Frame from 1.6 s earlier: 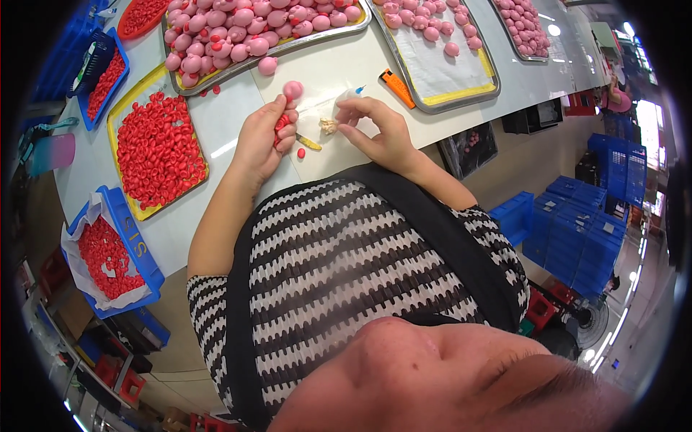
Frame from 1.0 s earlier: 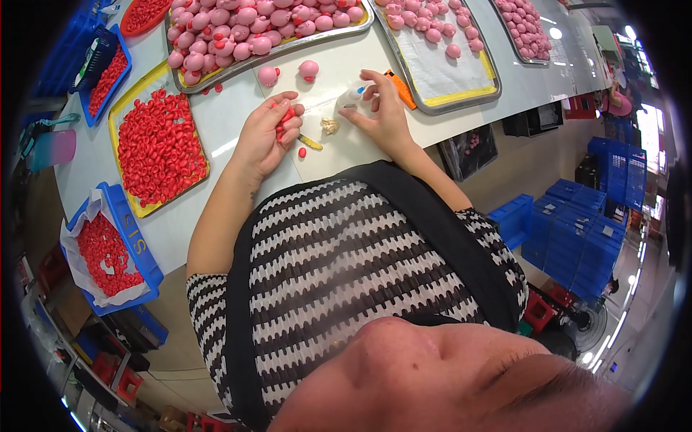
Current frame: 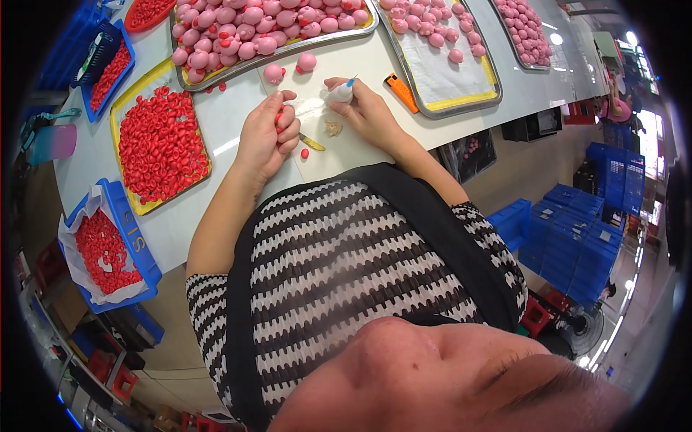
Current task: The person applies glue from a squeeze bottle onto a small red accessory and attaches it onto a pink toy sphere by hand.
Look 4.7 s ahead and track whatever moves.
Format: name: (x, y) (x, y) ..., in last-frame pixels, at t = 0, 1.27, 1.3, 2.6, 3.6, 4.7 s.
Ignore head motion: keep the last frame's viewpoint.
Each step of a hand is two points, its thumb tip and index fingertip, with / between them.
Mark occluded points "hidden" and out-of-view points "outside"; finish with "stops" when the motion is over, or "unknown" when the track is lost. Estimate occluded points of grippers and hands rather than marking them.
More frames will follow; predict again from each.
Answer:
handful of small red accessories: (279, 121) (277, 121) (278, 122) (286, 130) (284, 136) hidden
left hand: (276, 95)/(292, 101) (278, 95)/(292, 93) (278, 95)/(292, 92) (292, 100)/(307, 98) (296, 105)/(311, 98) (305, 158)/(300, 147)
right hand: (334, 104)/(332, 84) (331, 109)/(332, 93) (331, 108)/(332, 93) (337, 97)/(344, 84) (389, 161)/(382, 156) (345, 127)/(341, 114)

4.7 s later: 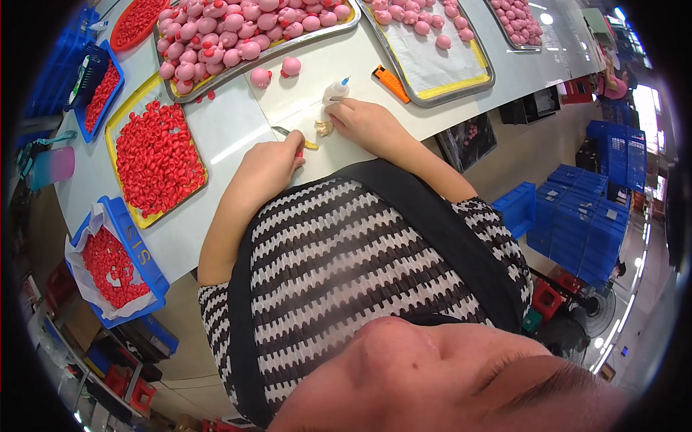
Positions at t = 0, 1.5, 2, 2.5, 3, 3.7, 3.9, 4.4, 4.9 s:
glue squeeze bottle with blue nozzle: (335, 93) (335, 93) (335, 93) (335, 93) (338, 92) (336, 98) (346, 97) (345, 110) (343, 110)
handful of small red accessories: hidden (228, 122) (254, 123) (284, 126) (269, 118) (264, 116) (264, 116) (267, 118) (268, 120)
small red accessory: hidden hidden hidden (311, 117) (290, 107) (282, 100) (281, 100) (286, 103) (286, 107)
left hand: (300, 157)/(294, 147) (214, 102)/(221, 97) (269, 100)/(286, 96) (304, 117)/(313, 112) (285, 107)/(289, 101) (284, 104)/(286, 91) (286, 107)/(282, 93) (291, 111)/(284, 97) (293, 113)/(286, 99)
right hand: (338, 124)/(332, 111) (293, 182)/(281, 177) (313, 127)/(307, 120) (329, 122)/(318, 117) (339, 101)/(346, 76) (334, 111)/(332, 91) (341, 108)/(344, 92) (339, 118)/(347, 103) (337, 118)/(345, 103)

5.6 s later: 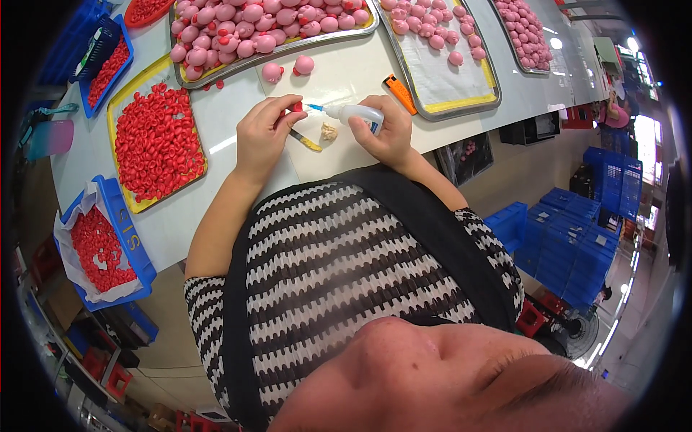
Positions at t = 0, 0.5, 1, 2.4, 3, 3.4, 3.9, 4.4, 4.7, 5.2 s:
glue squeeze bottle with blue nozzle: (357, 116) (360, 108) (351, 91) stops
pink toy sphere: (455, 58) (455, 58) (455, 58) (332, 123) (325, 131) (326, 131) (330, 121) (320, 111) (285, 76) (306, 80)
handful of small red accessories: (278, 118) (278, 116) (277, 114) (293, 127) (286, 128) hidden hidden hidden (285, 124) (290, 123)
small red accessory: (297, 107) (295, 107) (294, 104) (312, 122) (311, 135) (312, 135) (314, 118) (306, 115) (283, 76) hidden
left hand: (303, 114)/(298, 99) (303, 114)/(296, 99) (300, 113)/(293, 99) (315, 131)/(315, 117) (312, 131)/(306, 132) (313, 131)/(308, 129) (313, 127)/(313, 111) (300, 107)/(309, 114) (289, 104)/(305, 110) (293, 107)/(308, 104)
right hand: (348, 119)/(359, 109) (353, 115)/(360, 105) (379, 94)/(379, 65) (334, 136)/(330, 112) (327, 138)/(319, 122) (328, 139)/(321, 122) (331, 132)/(329, 113) (331, 128)/(325, 104) (348, 123)/(344, 107) (351, 103)/(364, 78)

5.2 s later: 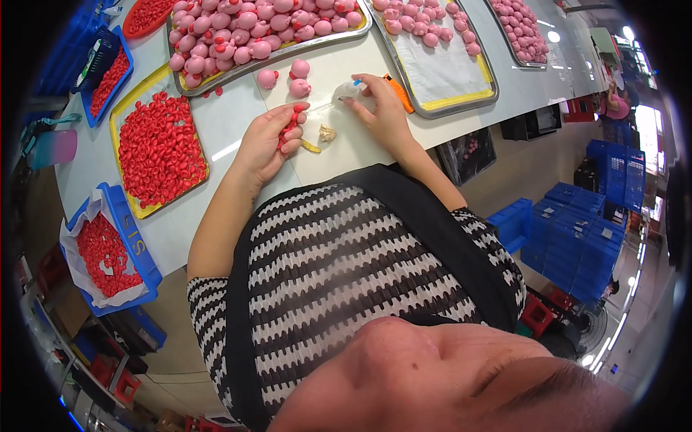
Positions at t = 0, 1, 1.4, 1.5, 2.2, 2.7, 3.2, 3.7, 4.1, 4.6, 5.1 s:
glue squeeze bottle with blue nozzle: (348, 92) (322, 117) (348, 104) (348, 103) (344, 106) (333, 115) (328, 111) (322, 96) (359, 101) (362, 110) (358, 107)
handful of small red accessories: (289, 126) (265, 128) (258, 121) (256, 119) (246, 108) (256, 114) (267, 121) (271, 127) (267, 115) (257, 116) (246, 117)
left hand: (291, 110)/(306, 107) (264, 98)/(270, 96) (264, 93)/(261, 84) (270, 95)/(261, 87) (261, 98)/(251, 96) (283, 101)/(294, 100) (266, 95)/(281, 98) (276, 103)/(286, 89) (269, 101)/(278, 89) (248, 100)/(260, 97) (241, 89)/(251, 90)
right hand: (348, 104)/(359, 79) (318, 131)/(319, 113) (340, 114)/(345, 100) (340, 115)/(345, 100) (337, 116)/(342, 101) (331, 128)/(331, 114) (324, 124)/(325, 109) (319, 108)/(314, 86) (351, 112)/(354, 93) (354, 127)/(358, 108) (350, 123)/(355, 107)

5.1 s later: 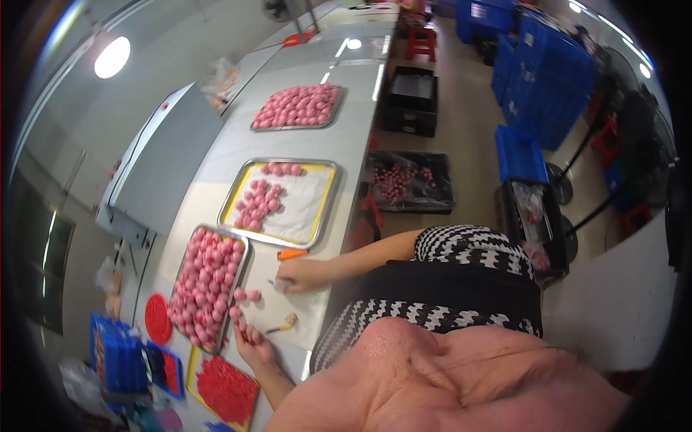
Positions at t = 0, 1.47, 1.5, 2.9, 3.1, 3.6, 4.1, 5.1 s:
glue squeeze bottle with blue nozzle: (280, 284) (283, 262) (285, 262) (289, 285) (289, 285) (288, 279) (278, 294) (279, 290)
handful of small red accessories: (249, 335) hidden hidden (254, 328) (259, 330) hidden hidden (263, 331)
left hand: (233, 325)/(237, 322) (250, 296)/(248, 291) (249, 296)/(248, 291) (246, 318)/(252, 311) (248, 317)/(251, 309) (255, 312)/(263, 313) (257, 322)/(259, 311) (264, 319)/(264, 313)
right hand: (290, 293)/(284, 283) (289, 270)/(284, 259) (289, 270)/(286, 259) (296, 289)/(290, 281) (296, 289)/(291, 279) (292, 287)/(288, 279) (284, 302)/(279, 294) (284, 296)/(273, 287)

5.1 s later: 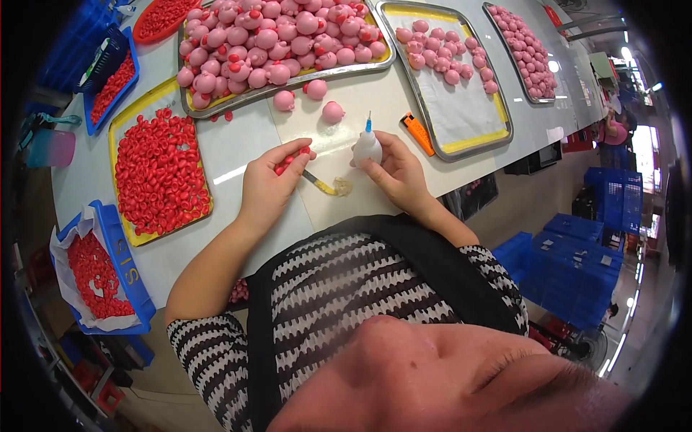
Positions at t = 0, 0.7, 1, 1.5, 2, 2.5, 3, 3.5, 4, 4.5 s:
glue squeeze bottle with blue nozzle: (367, 149) (373, 172) (370, 173) (369, 175) (375, 173) (380, 162) (370, 142) stops
pink toy sphere: (490, 86) (490, 86) (490, 86) (490, 86) (490, 86) (490, 86) (490, 86) (492, 86) (386, 177) (342, 180)
handful of small red accessories: (283, 165) (292, 170) (293, 172) (294, 173) (298, 174) (301, 170) (295, 178) (303, 181) stops
small red accessory: (306, 150) (311, 160) (312, 161) (313, 164) (315, 166) (313, 166) (311, 172) (320, 177) (327, 179) (327, 183)
left hand: (306, 156)/(308, 145) (317, 167)/(310, 154) (314, 169)/(309, 153) (313, 173)/(310, 156) (317, 174)/(313, 159) (317, 174)/(312, 157) (315, 181)/(309, 165) (322, 186)/(319, 170) (327, 189)/(327, 172) (326, 190)/(326, 176)
right hand: (364, 163)/(361, 137) (366, 178)/(370, 163) (362, 181)/(368, 167) (362, 182)/(368, 169) (368, 179)/(374, 168) (372, 170)/(376, 158) (390, 151)/(394, 118) (490, 86)/(497, 79) (390, 195)/(388, 174) (343, 191)/(341, 170)

